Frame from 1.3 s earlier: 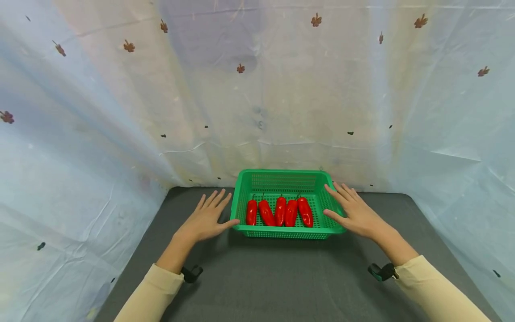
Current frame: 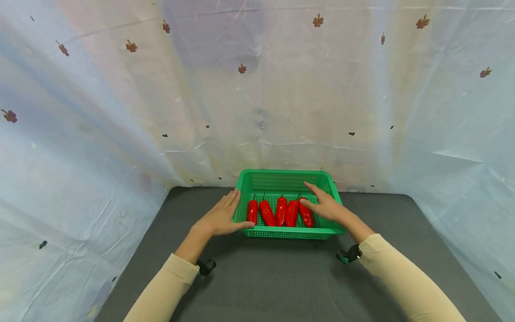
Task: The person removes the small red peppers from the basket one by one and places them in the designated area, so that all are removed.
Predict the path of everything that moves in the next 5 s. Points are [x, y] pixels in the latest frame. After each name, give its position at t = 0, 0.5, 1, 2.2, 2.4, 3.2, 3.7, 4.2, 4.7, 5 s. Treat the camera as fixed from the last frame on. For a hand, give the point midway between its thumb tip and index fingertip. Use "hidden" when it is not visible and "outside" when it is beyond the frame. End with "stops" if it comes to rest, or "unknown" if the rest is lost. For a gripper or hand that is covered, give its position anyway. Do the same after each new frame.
small red pepper: [307, 213] [307, 213] [307, 213] [302, 211] [301, 210] [301, 201] [305, 196] [319, 194] [335, 197] [345, 199]
right hand: [300, 192] [299, 195] [299, 201] [296, 206] [295, 204] [297, 193] [302, 188] [316, 187] [333, 189] [343, 191]

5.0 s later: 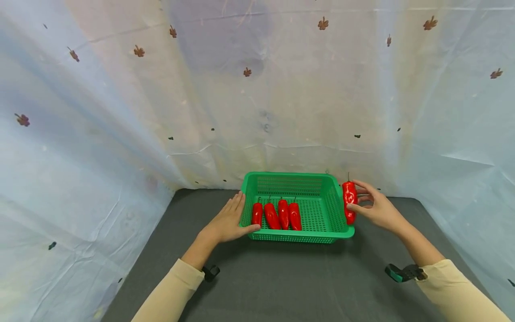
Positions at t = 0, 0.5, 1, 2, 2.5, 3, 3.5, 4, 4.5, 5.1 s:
small red pepper: [350, 202] [360, 206] [365, 214] [363, 226] stops
right hand: [348, 194] [359, 198] [363, 207] [361, 219] [359, 220] [360, 218] [360, 210] [353, 202] [341, 197] [317, 198]

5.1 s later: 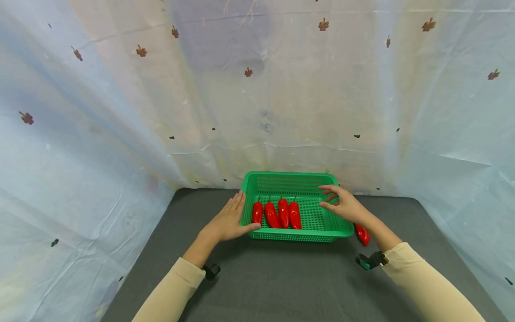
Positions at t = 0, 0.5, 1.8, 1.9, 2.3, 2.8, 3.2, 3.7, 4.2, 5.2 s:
right hand: [317, 197] [305, 199] [292, 208] [292, 209] [292, 211] [292, 211] [292, 212] [292, 210] [292, 209] [295, 198]

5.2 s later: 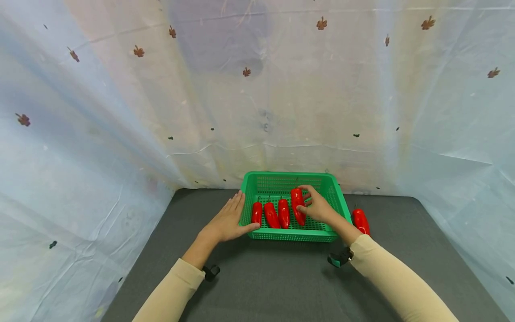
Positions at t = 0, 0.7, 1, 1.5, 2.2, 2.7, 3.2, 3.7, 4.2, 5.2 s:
small red pepper: [299, 207] [311, 199] [320, 202] [340, 204] [362, 206] [373, 211] [378, 219] [377, 225] [375, 226] [374, 227]
right hand: [295, 198] [309, 191] [318, 192] [337, 195] [359, 196] [370, 202] [376, 210] [376, 217] [373, 218] [374, 210]

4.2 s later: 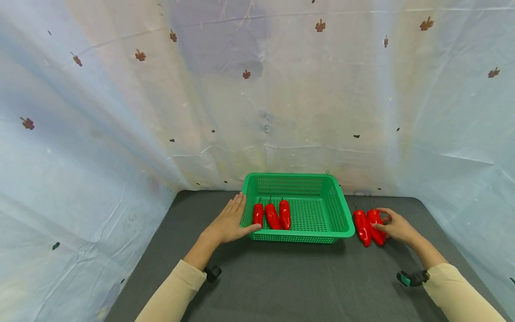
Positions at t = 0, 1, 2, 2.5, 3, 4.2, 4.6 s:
right hand: [374, 218] [375, 211] [353, 195] [341, 193] [326, 193] [300, 196] [295, 198]

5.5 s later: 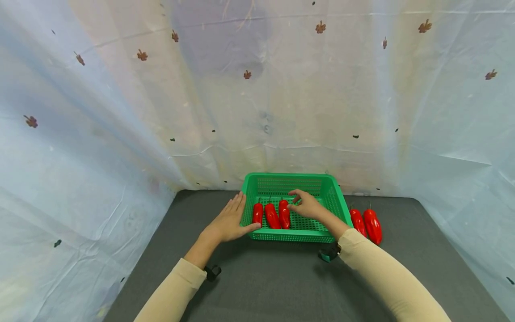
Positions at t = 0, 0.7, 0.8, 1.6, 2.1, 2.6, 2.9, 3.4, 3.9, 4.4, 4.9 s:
small red pepper: [284, 215] [284, 215] [284, 215] [285, 214] [286, 214] [287, 213] [287, 211] [291, 204] [300, 200] [311, 197] [321, 197]
right hand: [285, 201] [282, 203] [282, 203] [280, 208] [281, 208] [283, 206] [283, 203] [288, 196] [298, 192] [309, 188] [319, 188]

